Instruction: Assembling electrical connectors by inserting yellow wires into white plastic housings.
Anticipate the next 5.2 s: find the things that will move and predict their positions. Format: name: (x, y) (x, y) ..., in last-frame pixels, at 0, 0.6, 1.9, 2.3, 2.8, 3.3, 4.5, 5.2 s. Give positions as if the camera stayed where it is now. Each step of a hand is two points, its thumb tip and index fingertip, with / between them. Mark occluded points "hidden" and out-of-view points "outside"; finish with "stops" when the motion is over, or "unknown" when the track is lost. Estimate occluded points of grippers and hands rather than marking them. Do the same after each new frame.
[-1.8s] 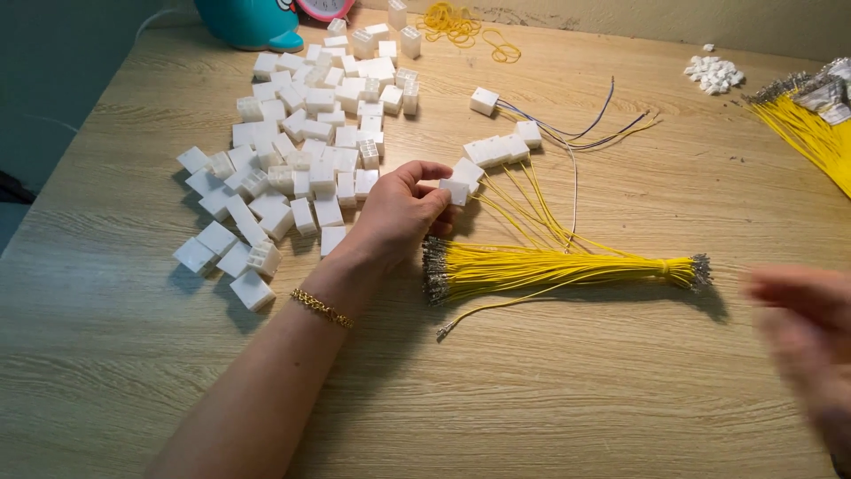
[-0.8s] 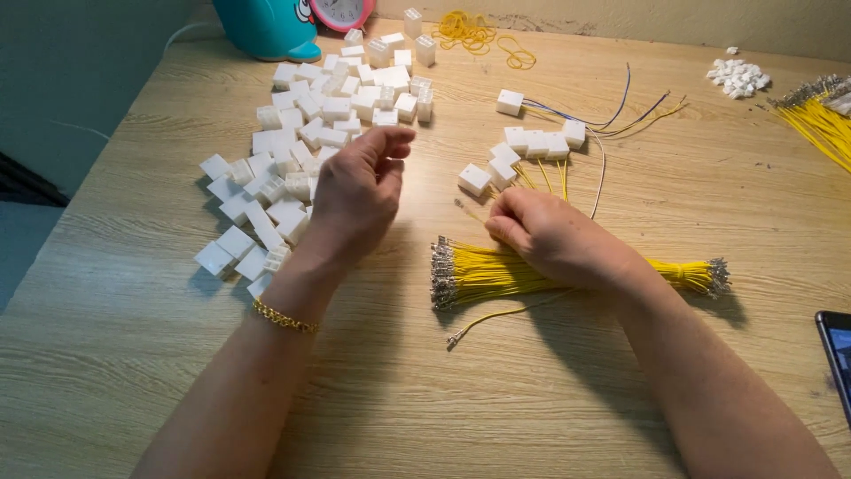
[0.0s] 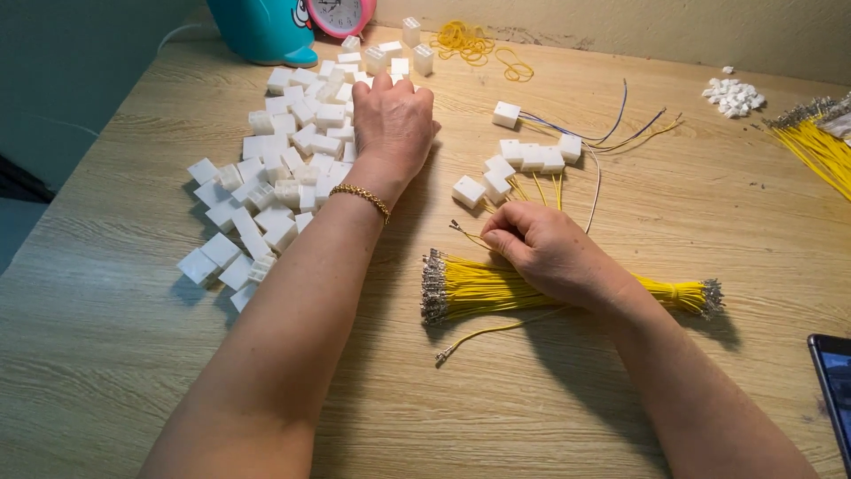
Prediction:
white plastic connector housing: hidden hidden hidden (437, 215) (439, 203) (464, 213) (451, 207) (463, 212)
yellow wire with metal terminals: (476, 239) (476, 238) (483, 232) (483, 220) (481, 225) (480, 230) (482, 221) (482, 221)
left hand: (422, 122)/(419, 119) (447, 219)/(462, 222) (438, 253)/(445, 264) (425, 234)/(444, 195) (422, 190)/(440, 193) (456, 208)/(457, 206) (437, 193)/(441, 191) (457, 201)/(460, 181)
right hand: (489, 236)/(489, 246) (487, 235)/(486, 244) (479, 233)/(477, 236) (484, 218)/(482, 224) (481, 222)/(479, 227) (480, 228)/(476, 227) (484, 222)/(487, 231) (485, 221)/(488, 228)

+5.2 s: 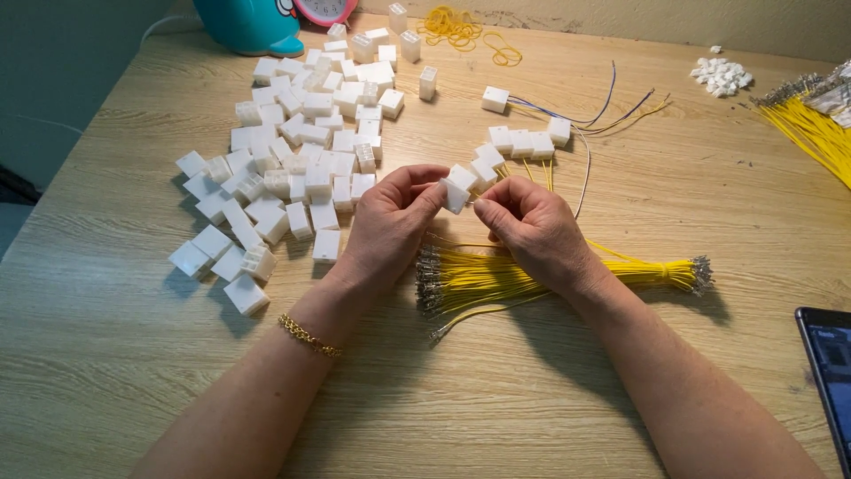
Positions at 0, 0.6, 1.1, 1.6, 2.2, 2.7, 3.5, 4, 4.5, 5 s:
white plastic connector housing: (427, 82) (427, 82) (427, 82) (427, 82) (427, 82) (427, 82) (434, 96) (439, 106) (422, 189) (421, 198)
yellow wire with metal terminals: hidden hidden hidden hidden hidden (454, 243) (455, 221) (457, 220) (472, 201) (467, 205)
left hand: (447, 184)/(450, 165) (451, 192)/(447, 181) (448, 191)/(446, 179) (454, 191)/(449, 180) (448, 191)/(446, 174) (428, 204)/(434, 189) (449, 94)/(431, 79) (440, 127)/(431, 95) (426, 196)/(419, 169) (430, 208)/(424, 172)
right hand: (477, 205)/(480, 212) (470, 208)/(476, 215) (472, 208)/(474, 215) (472, 209)/(474, 212) (462, 224)/(464, 218) (463, 239)/(475, 241) (464, 224)/(467, 224) (466, 220)/(462, 220) (477, 204)/(471, 205) (475, 199)/(471, 199)

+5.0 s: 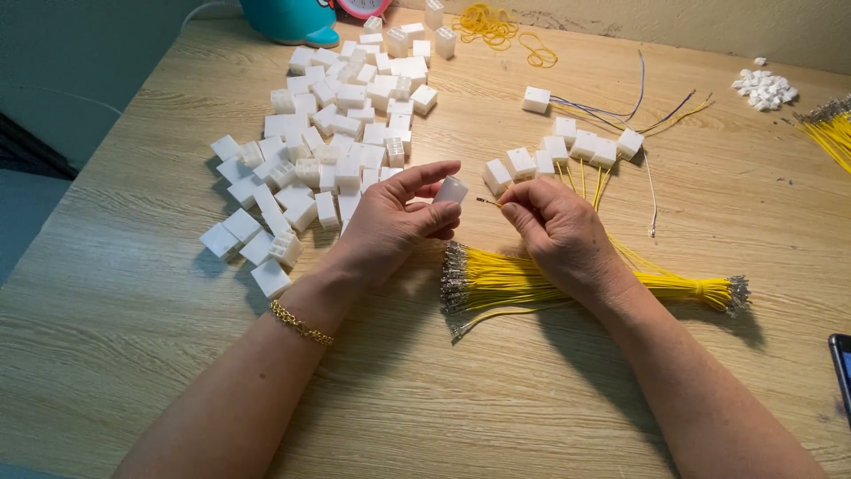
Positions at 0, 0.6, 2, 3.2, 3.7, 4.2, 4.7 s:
white plastic connector housing: (451, 193) (453, 189) (470, 193) (481, 198) (476, 201) (483, 195) (483, 195)
yellow wire with metal terminals: hidden hidden hidden hidden hidden (484, 240) (500, 222)
left hand: (460, 204)/(455, 168) (451, 177)/(448, 173) (456, 191)/(464, 168) (473, 197)/(477, 177) (470, 196)/(475, 167) (447, 192)/(458, 158) (425, 106)/(432, 100)
right hand: (506, 198)/(501, 198) (502, 202)/(500, 207) (505, 201)/(505, 208) (502, 206)/(501, 208) (498, 225)/(503, 217) (493, 242)/(508, 242) (503, 228)/(503, 230)

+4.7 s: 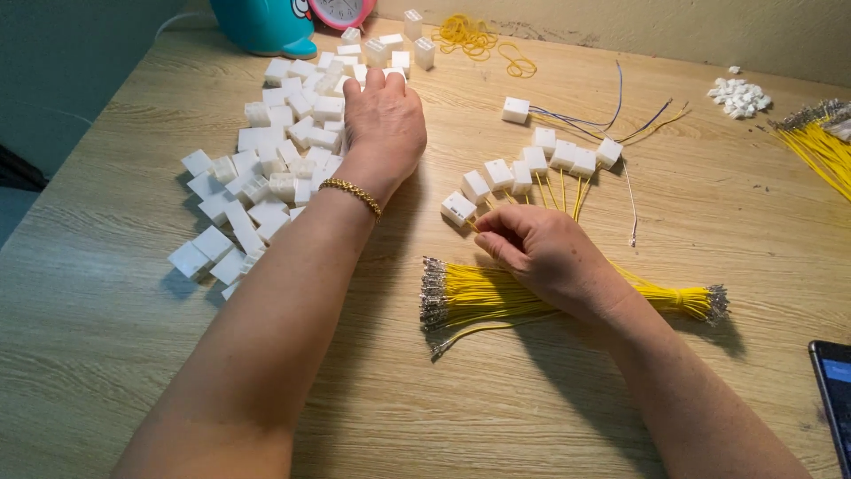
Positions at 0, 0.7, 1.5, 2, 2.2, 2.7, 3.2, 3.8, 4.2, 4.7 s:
yellow wire with metal terminals: (479, 233) (473, 223) (478, 222) (475, 229) (475, 230) (475, 230) (472, 226) (472, 223) (467, 223) (465, 221)
left hand: (404, 115)/(411, 110) (458, 170)/(457, 154) (431, 205)/(440, 194) (443, 217)/(453, 198) (446, 217)/(455, 199) (450, 217)/(456, 199) (447, 213)/(453, 193) (445, 217)/(453, 198) (439, 213)/(448, 196) (439, 211)/(448, 193)
right hand: (482, 239)/(482, 241) (483, 228)/(482, 232) (491, 231)/(492, 236) (488, 238)/(487, 243) (487, 238)/(486, 247) (483, 233)/(482, 241) (478, 230)/(479, 236) (480, 220)/(480, 227) (474, 227)/(475, 232) (472, 221)/(472, 230)

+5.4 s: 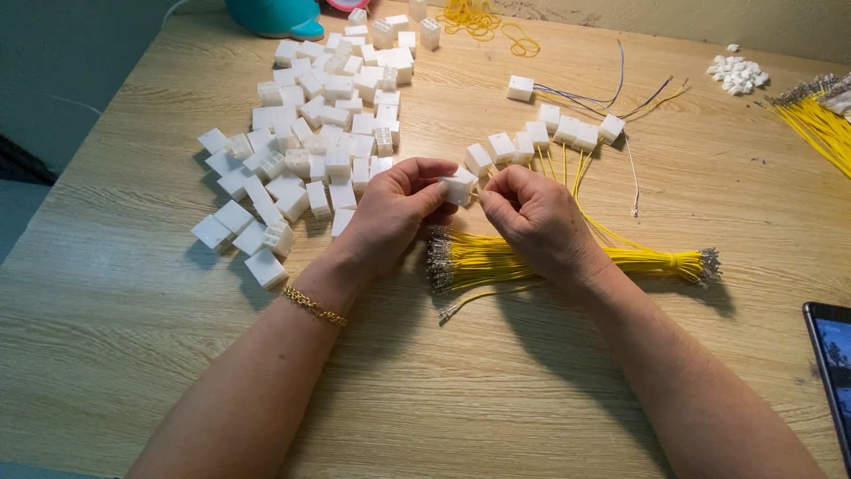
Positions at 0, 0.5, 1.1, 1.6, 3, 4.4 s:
white plastic connector housing: (455, 190) (459, 192) (460, 194) (460, 193) (475, 167) (475, 167)
yellow wire with metal terminals: hidden hidden hidden hidden (466, 235) (472, 201)
left hand: (448, 185)/(458, 167) (453, 187)/(459, 169) (453, 188)/(459, 172) (455, 186)/(461, 171) (422, 172)/(436, 137) (388, 167)/(388, 169)
right hand: (485, 193)/(486, 203) (485, 190)/(487, 199) (485, 195)/(485, 201) (483, 193)/(483, 199) (471, 231)/(478, 230) (483, 202)/(480, 204)

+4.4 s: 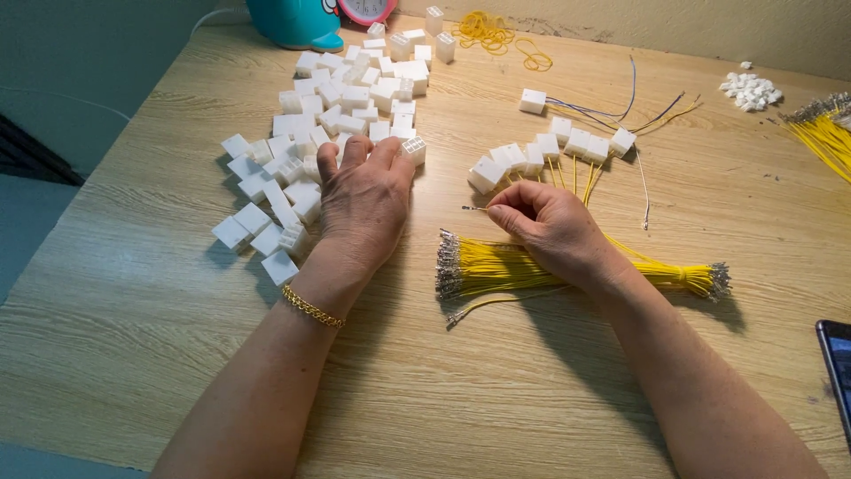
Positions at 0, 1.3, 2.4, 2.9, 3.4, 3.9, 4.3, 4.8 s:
white plastic connector housing: hidden (452, 189) (456, 189) (458, 195) (460, 197) (466, 197) (470, 198) (473, 198)
yellow wire with metal terminals: (484, 209) (507, 189) (494, 201) stops
left hand: (403, 174)/(403, 176) (443, 196)/(453, 169) (441, 186)/(455, 163) (452, 193)/(456, 176) (452, 200)/(460, 180) (452, 200)/(460, 181) (458, 205)/(466, 185) (463, 195)/(468, 180)
right hand: (495, 210)/(492, 212) (511, 188)/(509, 196) (505, 198)/(503, 210) (508, 195)/(506, 208) (502, 201)/(504, 210) (502, 200)/(507, 207) (502, 200)/(502, 205) (498, 200)/(500, 205)

